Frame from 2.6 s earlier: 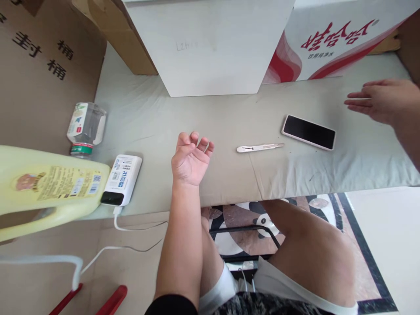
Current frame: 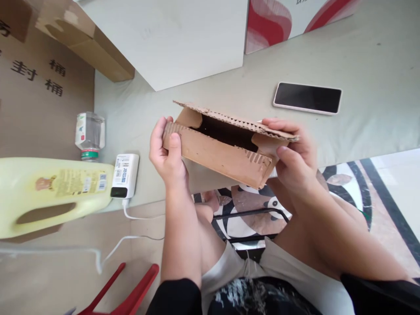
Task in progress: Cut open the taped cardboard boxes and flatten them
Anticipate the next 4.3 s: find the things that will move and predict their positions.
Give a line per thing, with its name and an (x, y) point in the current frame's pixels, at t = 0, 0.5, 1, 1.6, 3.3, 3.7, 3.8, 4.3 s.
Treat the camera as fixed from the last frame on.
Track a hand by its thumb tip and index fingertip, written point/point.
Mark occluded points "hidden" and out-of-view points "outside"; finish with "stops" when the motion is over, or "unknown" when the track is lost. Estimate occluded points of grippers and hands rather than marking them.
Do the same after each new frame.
brown cardboard box with torn corrugated flaps: (228, 144) (221, 148) (222, 152) (220, 152) (209, 122) (203, 94) (203, 94) (218, 101)
left hand: (176, 134)/(165, 119) (177, 142)/(168, 124) (180, 141)/(172, 127) (178, 145)/(168, 127) (146, 145)/(151, 131) (167, 135)/(180, 137) (167, 132)/(182, 137) (192, 148)/(202, 156)

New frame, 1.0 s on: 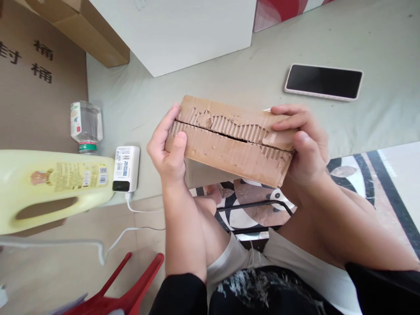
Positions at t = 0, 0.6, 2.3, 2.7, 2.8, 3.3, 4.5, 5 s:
brown cardboard box with torn corrugated flaps: (231, 142) (229, 142) (215, 108) (209, 75) (209, 75) (226, 83) (209, 101) (215, 101)
white utility knife: (265, 114) (265, 114) (265, 114) (265, 114) (265, 114) (265, 114) (257, 130) (351, 93)
left hand: (184, 130)/(174, 114) (183, 133)/(171, 114) (146, 134)/(151, 119) (169, 124)/(182, 127) (169, 121)/(185, 126) (195, 139)/(206, 147) (196, 137)/(194, 120) (203, 139)/(203, 121)
right hand: (293, 134)/(269, 131) (280, 138)/(271, 130) (280, 123)/(264, 104) (251, 160)/(246, 110) (250, 162)/(244, 114) (268, 162)/(245, 129) (264, 132)/(258, 127) (330, 103)/(326, 96)

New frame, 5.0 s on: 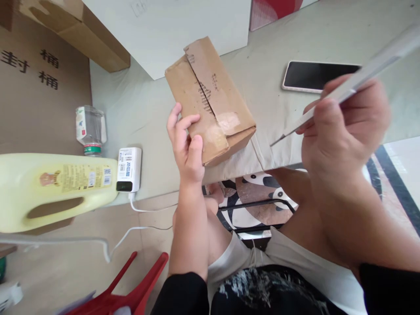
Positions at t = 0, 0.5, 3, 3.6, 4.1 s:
brown cardboard box with torn corrugated flaps: (210, 101) (215, 100) (186, 98) (210, 92) (203, 102)
white utility knife: (348, 88) (300, 154) (315, 119) (261, 117) (259, 115)
left hand: (199, 138)/(200, 120) (205, 136)/(207, 119) (152, 133)/(173, 110) (174, 138)/(175, 129) (169, 136)/(171, 139)
right hand: (321, 99)/(319, 92) (268, 152)/(274, 144) (328, 106)/(305, 114) (258, 148)/(250, 131) (243, 154)/(239, 129)

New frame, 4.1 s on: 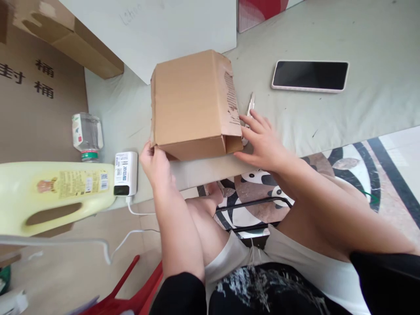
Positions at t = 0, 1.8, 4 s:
brown cardboard box with torn corrugated flaps: (194, 105) (202, 130) hidden
left hand: (161, 140)/(164, 142) (144, 133)/(158, 133) (130, 123)/(164, 119)
right hand: (235, 154)/(231, 130) (278, 106)/(268, 114) outside

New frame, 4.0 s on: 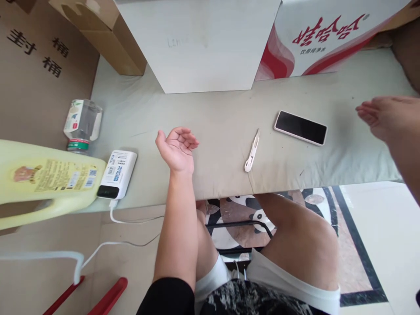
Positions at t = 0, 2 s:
brown cardboard box with notched flaps: (106, 37) (111, 78)
left hand: (156, 129)/(188, 133) (111, 159)/(126, 159)
right hand: (373, 99)/(376, 99) (111, 83)/(103, 71)

